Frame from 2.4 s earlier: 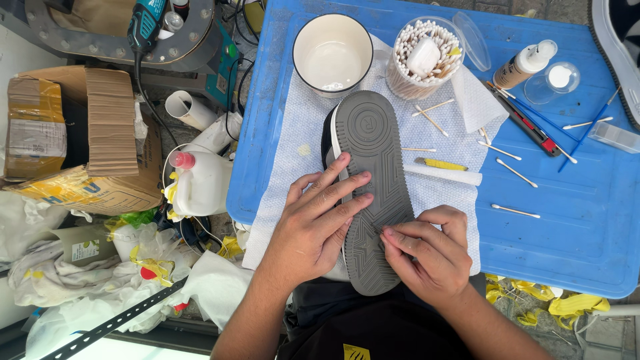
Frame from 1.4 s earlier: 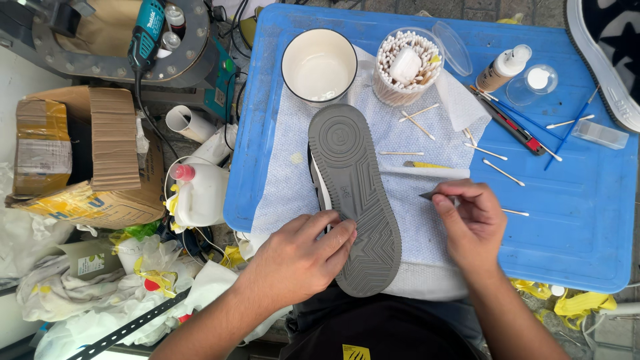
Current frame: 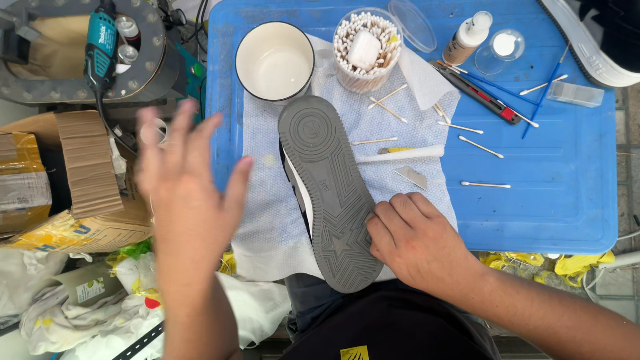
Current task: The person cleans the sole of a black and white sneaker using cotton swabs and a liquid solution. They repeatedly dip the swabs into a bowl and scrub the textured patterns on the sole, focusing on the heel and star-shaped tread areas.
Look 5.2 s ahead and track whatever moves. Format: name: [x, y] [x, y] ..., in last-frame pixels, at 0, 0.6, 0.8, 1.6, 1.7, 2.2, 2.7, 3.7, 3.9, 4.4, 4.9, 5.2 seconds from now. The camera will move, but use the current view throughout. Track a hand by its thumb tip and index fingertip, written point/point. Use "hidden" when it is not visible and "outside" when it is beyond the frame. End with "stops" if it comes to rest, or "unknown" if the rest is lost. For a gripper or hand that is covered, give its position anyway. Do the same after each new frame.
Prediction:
black and white sneaker with gray sole: [328, 193] [326, 188] [328, 192] [303, 186] [295, 186] [300, 177] [303, 174] [304, 172] [306, 174] stops
left hand: [251, 163]/[219, 120] [345, 206]/[312, 150] [303, 145]/[282, 105] [214, 131]/[235, 77] [189, 137]/[212, 82] [191, 155]/[201, 109] [233, 116]/[214, 102] [234, 120]/[218, 105] [252, 122]/[235, 105] [289, 111]/[266, 111] stops
right hand: [380, 241]/[379, 220] [422, 204]/[429, 189] [395, 231]/[398, 210] [397, 213]/[391, 198] [398, 217]/[393, 205] [385, 209]/[379, 175] [360, 224]/[360, 191] [363, 230]/[364, 195] [372, 203]/[360, 172] [361, 214]/[361, 176] [356, 218]/[357, 178] [354, 218]/[357, 188]

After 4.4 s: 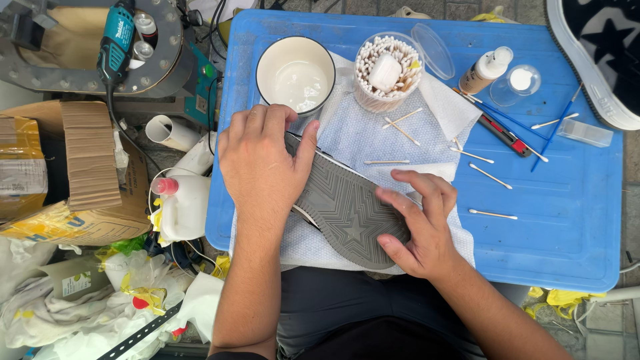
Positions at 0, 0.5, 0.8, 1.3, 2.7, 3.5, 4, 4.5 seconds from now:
right hand: [376, 235]/[380, 197] [370, 237]/[374, 197] [368, 238]/[374, 208] [377, 239]/[376, 204] [357, 242]/[359, 199] [360, 250]/[360, 208] [370, 272]/[366, 229] [377, 297]/[377, 256]

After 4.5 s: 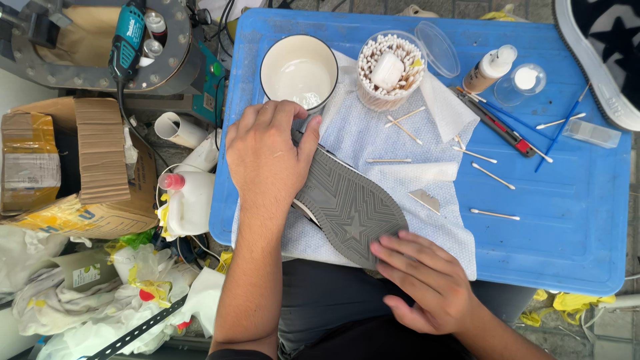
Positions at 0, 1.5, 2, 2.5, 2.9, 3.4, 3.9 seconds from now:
right hand: [376, 296]/[377, 254] [353, 271]/[348, 231] [355, 278]/[350, 236] [355, 278]/[349, 238] [354, 280]/[347, 235] [360, 283]/[355, 239] [364, 286]/[361, 243]

